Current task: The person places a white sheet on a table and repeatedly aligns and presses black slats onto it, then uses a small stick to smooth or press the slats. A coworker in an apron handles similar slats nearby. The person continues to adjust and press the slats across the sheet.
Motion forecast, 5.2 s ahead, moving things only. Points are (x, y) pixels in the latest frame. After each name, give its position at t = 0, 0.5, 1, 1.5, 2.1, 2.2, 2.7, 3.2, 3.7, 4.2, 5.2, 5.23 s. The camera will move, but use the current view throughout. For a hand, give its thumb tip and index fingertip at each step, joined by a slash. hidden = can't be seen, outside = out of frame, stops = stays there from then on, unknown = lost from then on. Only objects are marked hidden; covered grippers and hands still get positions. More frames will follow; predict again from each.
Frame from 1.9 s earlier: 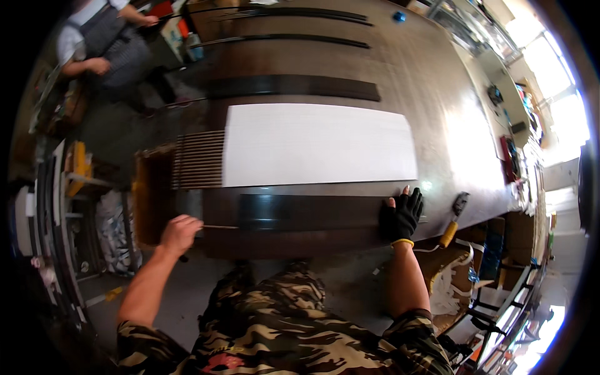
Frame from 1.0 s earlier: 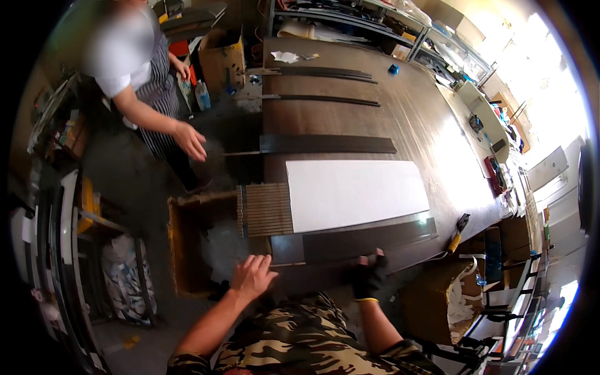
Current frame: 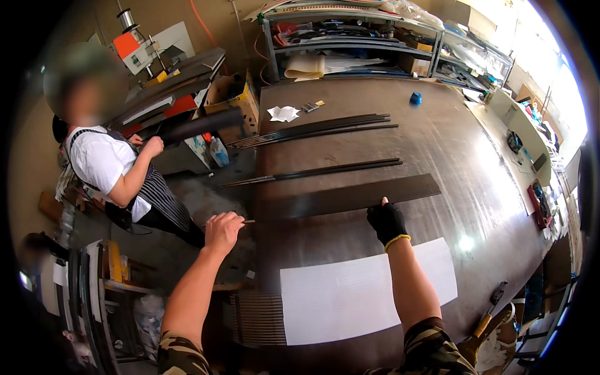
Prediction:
black sheet on a metal rod: hidden hidden hidden (370, 329) (371, 349) (369, 349) (367, 352) (369, 349) (376, 334) (333, 312) (377, 333) (375, 335)
white backing paper strip: hidden hidden hidden (372, 328) (373, 348) (372, 348) (371, 349) (373, 346) (419, 311) hidden hidden hidden
small iron with yellow handle: (490, 309) (490, 309) (490, 309) (490, 309) (490, 309) (490, 309) (490, 309) (490, 309) (490, 309) (490, 309) (455, 337) (440, 343)
left hand: (245, 225)/(243, 223) (242, 238)/(233, 224) (245, 330)/(250, 335) (238, 351)/(242, 357) (276, 371)/(274, 366) (281, 370)/(281, 368) (284, 367)/(284, 368) (283, 365)/(284, 366) (271, 366)/(271, 365) (235, 360)/(237, 354) (264, 360)/(264, 356) (265, 359)/(266, 356)
right hand: (386, 201)/(380, 209) (405, 278)/(399, 284) (379, 322)/(374, 331) (395, 317)/(383, 329) (373, 350)/(396, 332) (335, 364)/(355, 343) (306, 370)/(310, 357) (311, 357)/(312, 355) (457, 328)/(458, 327) unknown

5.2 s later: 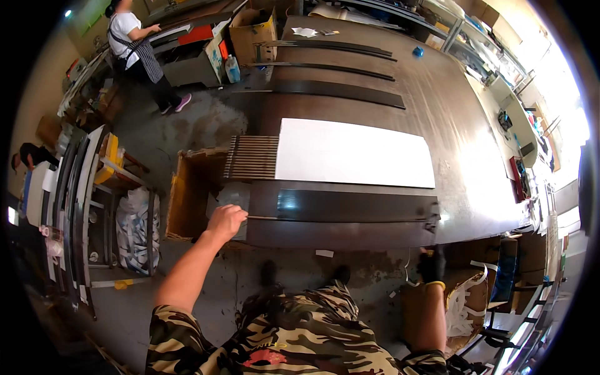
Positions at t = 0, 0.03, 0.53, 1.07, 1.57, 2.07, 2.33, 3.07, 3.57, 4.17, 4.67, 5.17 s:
black sheet on a metal rod: (356, 206) (355, 207) (355, 208) (352, 210) (356, 211) (353, 214) (342, 214) (340, 200) (352, 181) (334, 105) (337, 96) (337, 96)
small iron with yellow handle: (432, 236) (418, 237) (317, 235) (423, 238) (366, 236) (467, 207) (475, 214) stops
left hand: (241, 218)/(242, 215) (243, 218)/(244, 215) (242, 221)/(242, 219) (236, 223)/(237, 220) (237, 223)/(239, 220) (228, 223)/(230, 220) (231, 225)/(235, 221) (243, 222)/(245, 220) (237, 173)/(234, 169) (242, 103)/(241, 101) (217, 165)/(211, 171) (233, 184)/(233, 191)
right hand: (420, 251)/(426, 251) (410, 255)/(416, 254) (322, 262)/(329, 249) (418, 254)/(423, 253) (368, 263)/(373, 256) (449, 206)/(461, 195) (412, 206)/(427, 192) (271, 212)/(281, 193) (404, 173)/(394, 175) (358, 110)/(354, 111) (384, 218)/(381, 223) (354, 187)/(346, 195)

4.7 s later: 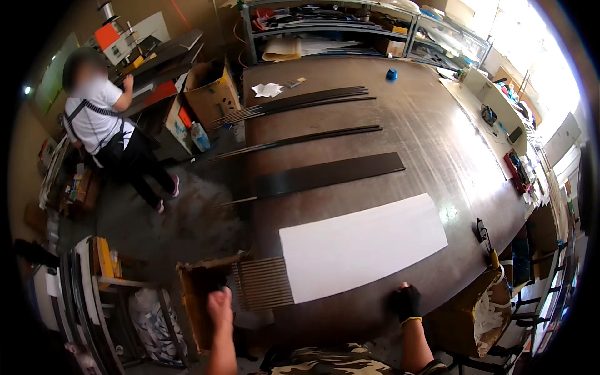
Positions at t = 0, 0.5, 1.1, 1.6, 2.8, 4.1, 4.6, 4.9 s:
black sheet on a metal rod: hidden hidden (378, 298) (377, 301) (378, 300) (353, 276) (346, 278) (362, 278)
left hand: (226, 285)/(223, 291) (251, 300)/(253, 305) (266, 333)/(267, 334) (297, 332)/(296, 334) (297, 330)/(296, 331) (257, 327)/(256, 325) (258, 344)/(251, 329) (265, 337)/(259, 325)
right hand: (404, 281)/(402, 287) (370, 266)/(364, 276) (372, 312)/(382, 311) (313, 329)/(324, 321) (327, 318)/(337, 308) (534, 325)/(540, 322) (492, 265)/(502, 258) (477, 261)/(485, 256)

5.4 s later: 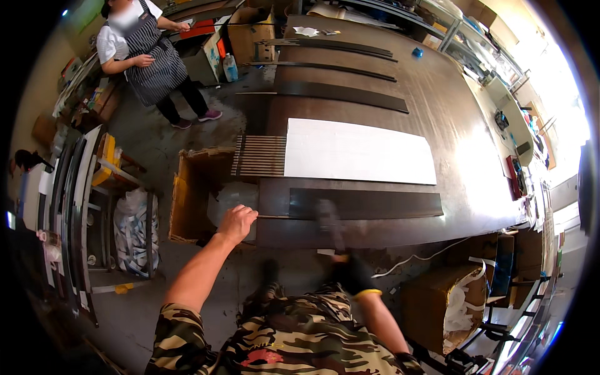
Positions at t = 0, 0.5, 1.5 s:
small iron with yellow handle: (335, 238) (432, 229) (454, 224)
left hand: (252, 218)/(252, 217) (245, 222)/(246, 219) (240, 224)/(243, 220)
right hand: (335, 259)/(344, 254) (430, 246)/(430, 253) (449, 239)/(449, 248)

